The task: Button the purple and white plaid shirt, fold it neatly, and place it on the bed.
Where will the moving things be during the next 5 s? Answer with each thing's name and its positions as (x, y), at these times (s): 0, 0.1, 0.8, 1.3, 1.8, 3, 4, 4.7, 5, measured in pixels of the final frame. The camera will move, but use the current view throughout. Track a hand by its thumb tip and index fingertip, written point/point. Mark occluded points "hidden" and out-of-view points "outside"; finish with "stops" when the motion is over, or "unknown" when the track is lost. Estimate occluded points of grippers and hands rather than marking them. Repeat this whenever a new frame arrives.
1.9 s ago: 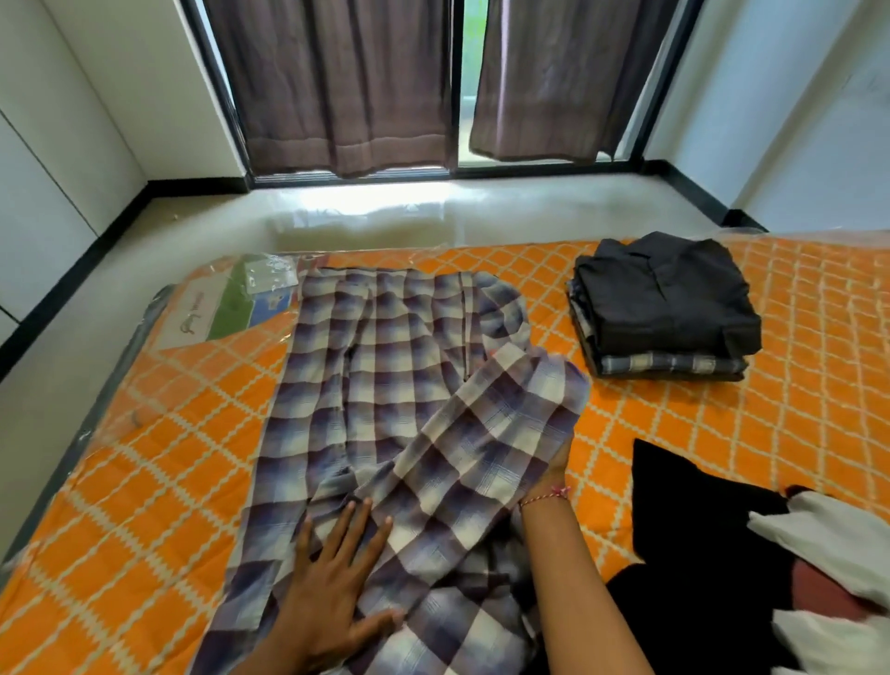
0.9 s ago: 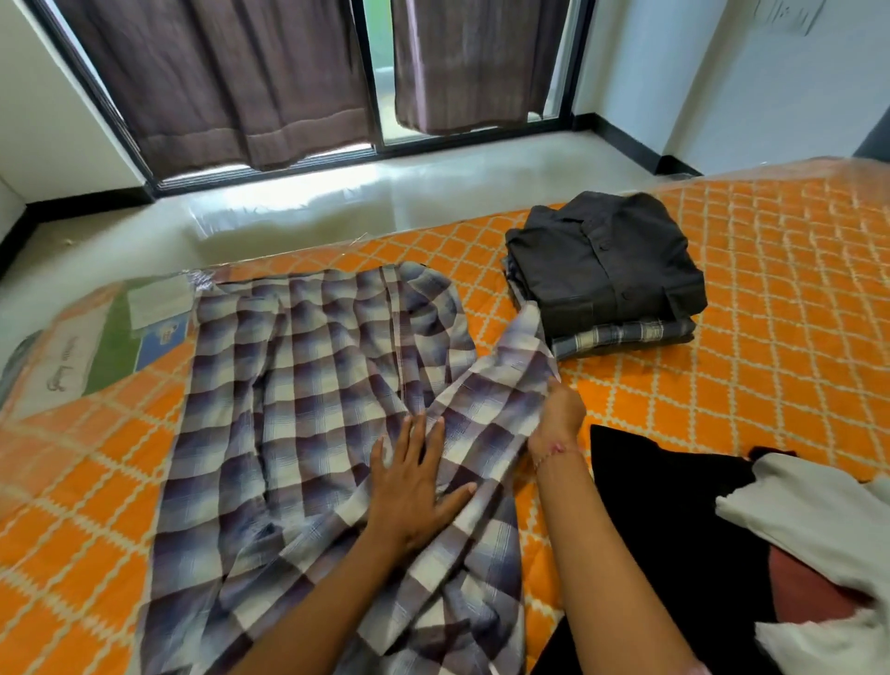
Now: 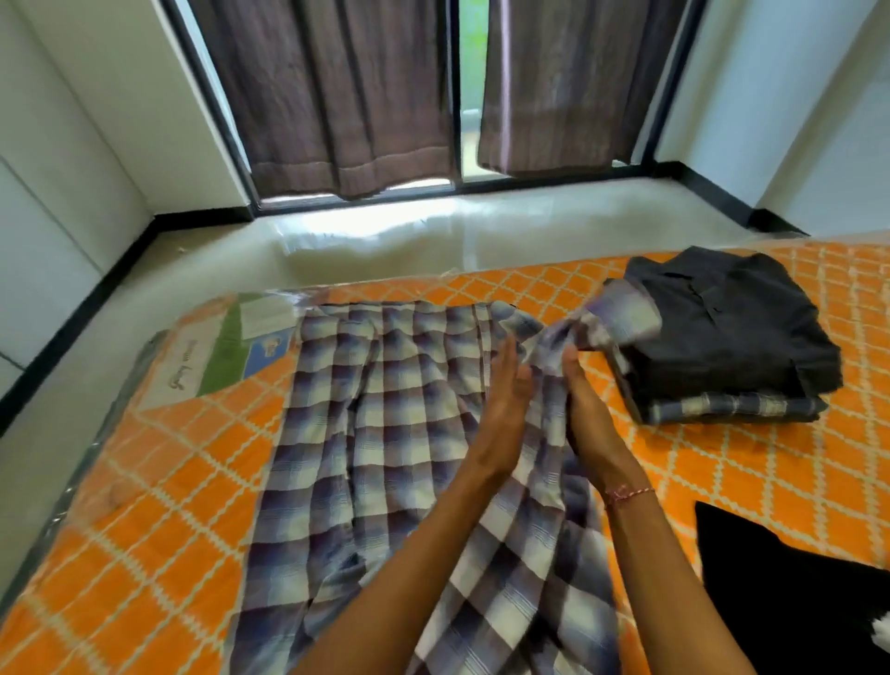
purple and white plaid shirt: (410, 473) (383, 447) (401, 438) (400, 448) (375, 525) (411, 589) (406, 553) (364, 616) (279, 643)
left hand: (524, 352)/(515, 336) (480, 314)/(496, 314) (339, 354)/(334, 343) (337, 341)/(326, 313) (317, 506)/(300, 501) (373, 590)/(353, 533) (520, 586)/(481, 506) (370, 416)/(408, 405) (49, 498)/(113, 465)
right hand: (546, 344)/(522, 339) (476, 329)/(484, 315) (378, 342)/(389, 343) (369, 335)/(381, 314) (370, 459)/(380, 502) (536, 527)/(575, 505) (650, 485)/(585, 487) (384, 521)/(338, 464) (341, 666)/(309, 598)

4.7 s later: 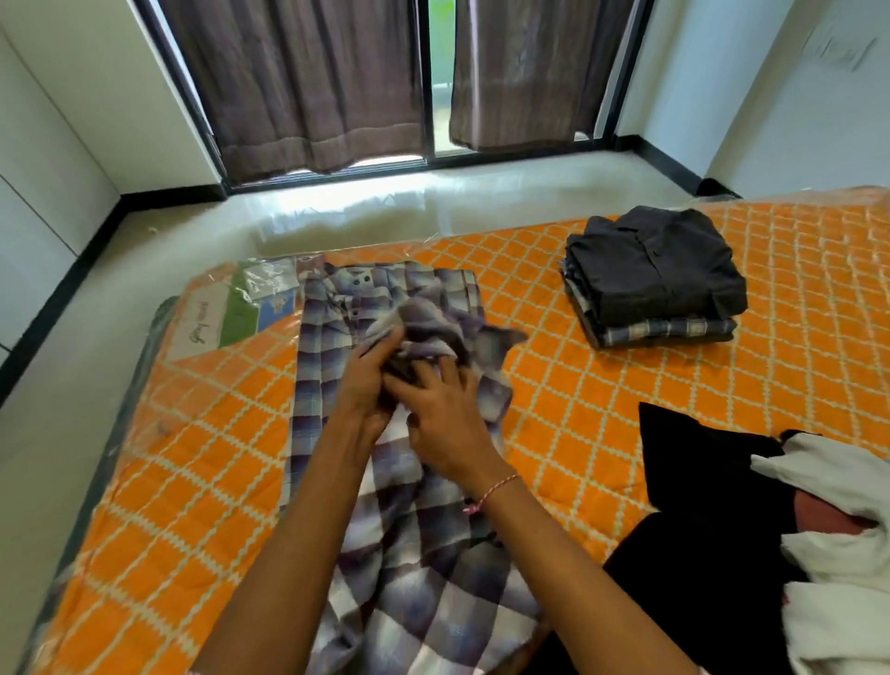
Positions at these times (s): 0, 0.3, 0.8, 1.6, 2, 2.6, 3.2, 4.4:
purple and white plaid shirt: (403, 466) (342, 490) (337, 496) (370, 473) (349, 414) (371, 395) (359, 403) (335, 494)
left hand: (400, 324)/(424, 320) (164, 390)/(212, 364) (167, 481)/(197, 463) (350, 439)/(346, 414) (396, 369)/(390, 370) (375, 324)/(372, 329) (327, 343)/(333, 355) (259, 485)/(253, 458)
right hand: (411, 405)/(373, 367) (384, 513)/(358, 466) (317, 565)/(309, 531) (396, 426)/(399, 423) (432, 317)/(439, 330) (369, 241)/(368, 262) (362, 319)/(376, 295) (343, 434)/(364, 401)

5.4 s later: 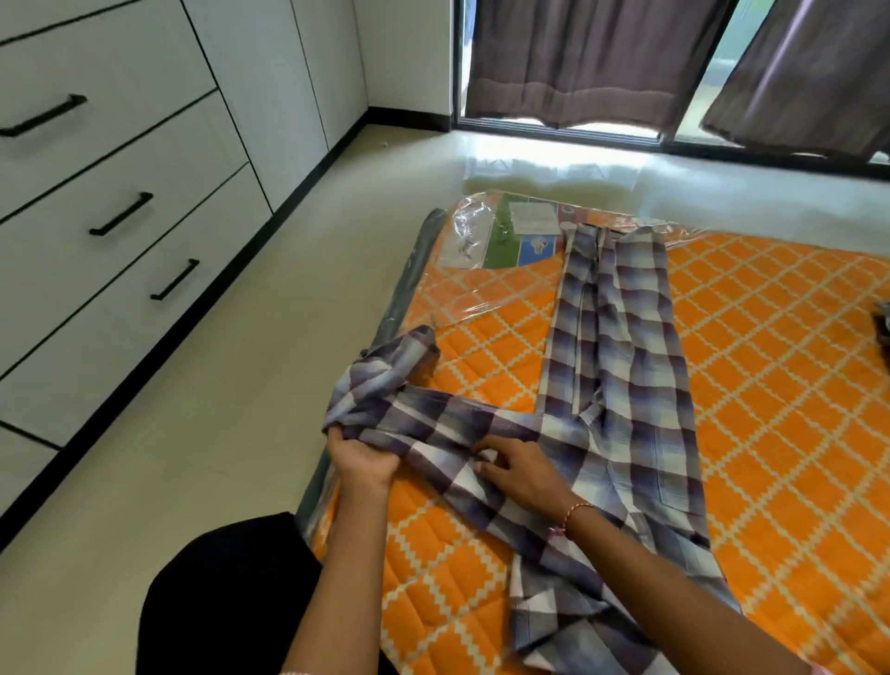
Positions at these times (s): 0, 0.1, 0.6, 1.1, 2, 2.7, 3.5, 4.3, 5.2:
purple and white plaid shirt: (598, 445) (596, 448) (584, 442) (594, 409) (606, 365) (604, 438) (615, 469) (608, 360) (620, 448)
right hand: (478, 459)/(473, 455) (477, 438)/(468, 437) (378, 376)/(380, 377) unknown

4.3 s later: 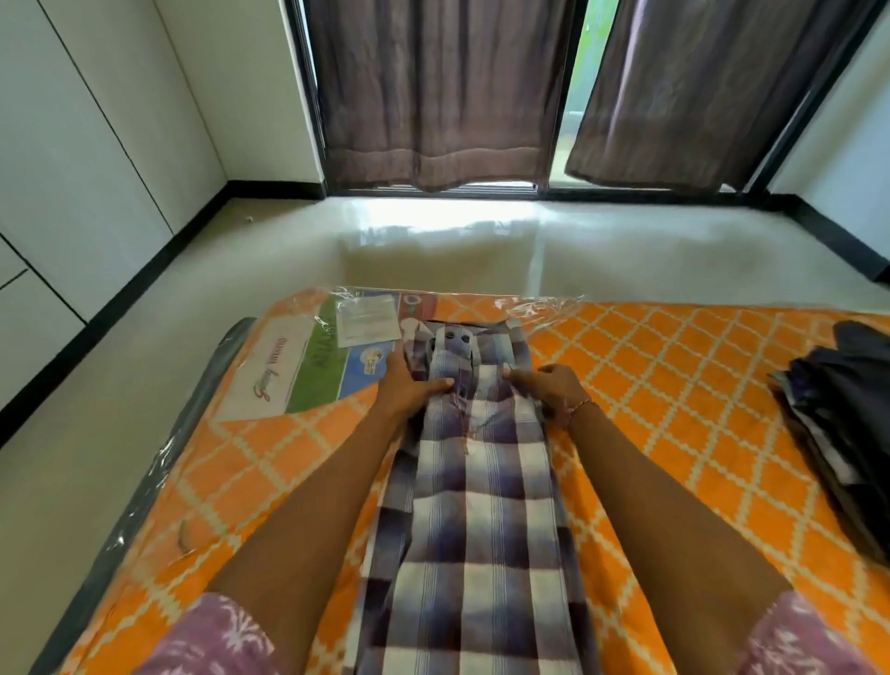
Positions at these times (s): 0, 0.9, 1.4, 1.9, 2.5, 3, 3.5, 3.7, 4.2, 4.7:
purple and white plaid shirt: (480, 515) outside outside outside outside outside outside (486, 673) (485, 658) (500, 643)
left hand: (451, 382)/(422, 365) (401, 651)/(406, 621) (392, 578)/(394, 580) (364, 538)/(384, 522) outside/(398, 656) outside (404, 670)/(425, 662) (389, 588)/(409, 608) (407, 530)/(384, 498) (542, 551)/(513, 485)
right hand: (500, 371)/(518, 378) (557, 643)/(524, 593) outside/(498, 573) outside/(497, 590) outside outside (569, 657)/(538, 664) (591, 579)/(563, 598) (585, 562)/(582, 595) (589, 507)/(577, 520)

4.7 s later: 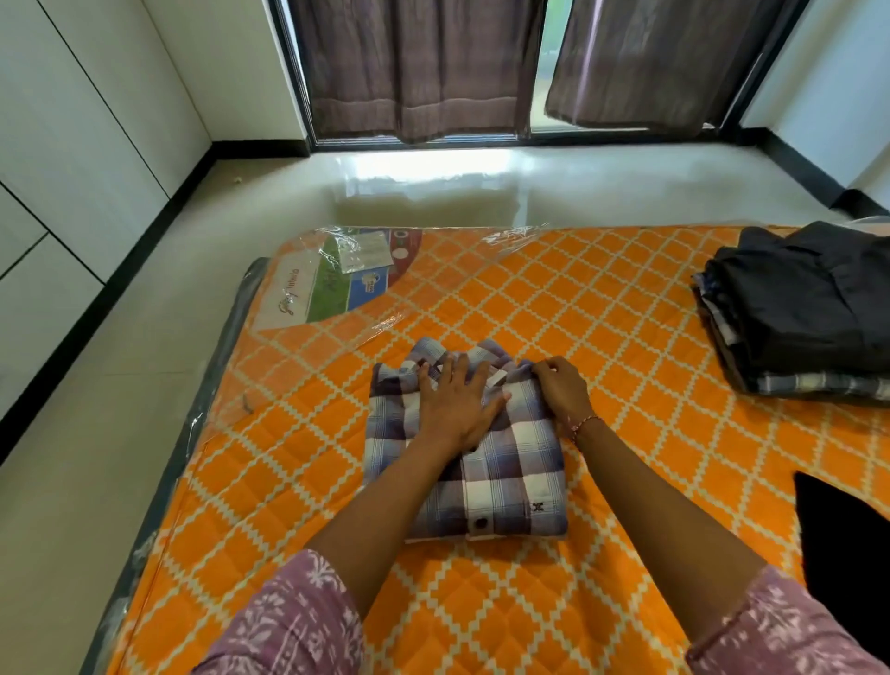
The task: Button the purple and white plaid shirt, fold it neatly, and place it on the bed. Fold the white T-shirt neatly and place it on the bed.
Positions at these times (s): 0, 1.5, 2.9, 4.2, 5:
purple and white plaid shirt: (476, 457) (529, 419) outside outside outside
white printed T-shirt: outside outside outside outside (670, 492)
left hand: (502, 393)/(483, 357) (495, 404)/(489, 386) outside/(875, 301) outside (630, 341)/(549, 315)
right hand: (536, 365)/(529, 377) (611, 419)/(602, 404) outside outside (688, 341)/(706, 273)

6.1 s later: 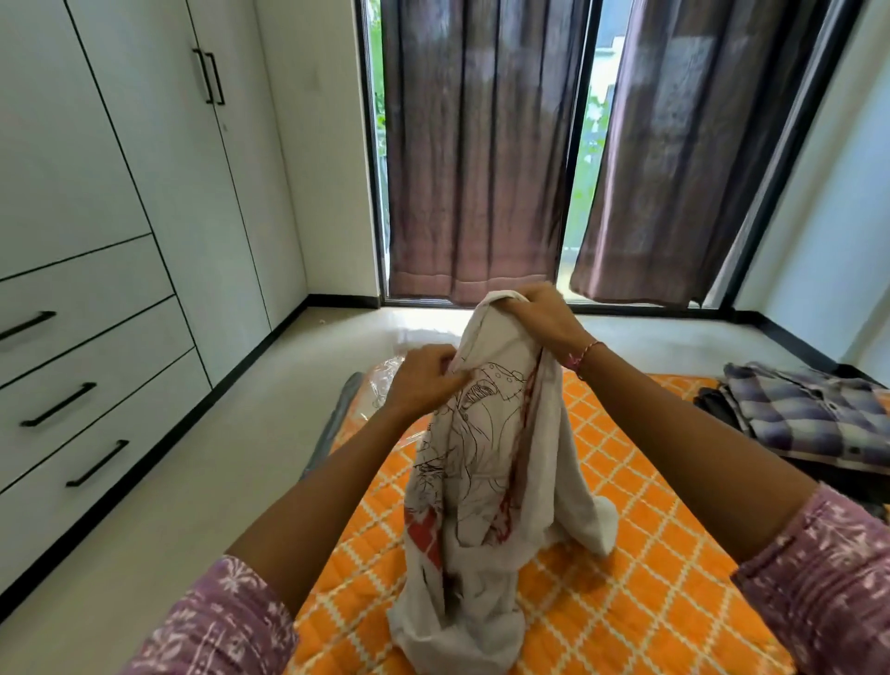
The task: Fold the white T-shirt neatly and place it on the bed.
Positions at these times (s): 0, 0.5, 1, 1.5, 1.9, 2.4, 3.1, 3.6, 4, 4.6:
white printed T-shirt: (487, 480) (494, 459) (495, 465) (530, 452) (542, 467) (555, 464) (540, 471) (547, 447) (551, 425) (536, 385)
left hand: (472, 373)/(455, 373) (446, 351)/(441, 370) (465, 288)/(469, 291) (522, 338)/(523, 333) (566, 279)/(567, 298) (553, 421)/(550, 411) (528, 404)/(524, 396) (521, 458)/(525, 434) (456, 342)/(447, 350) (423, 259)/(414, 256)
right hand: (498, 295)/(494, 307) (567, 308)/(557, 320) (498, 288)/(488, 283) (584, 272)/(556, 276) (542, 312)/(574, 249) (642, 228)/(615, 238) (573, 313)/(569, 331) (561, 276)/(570, 286) (627, 308)/(638, 308) (668, 239)/(665, 246)

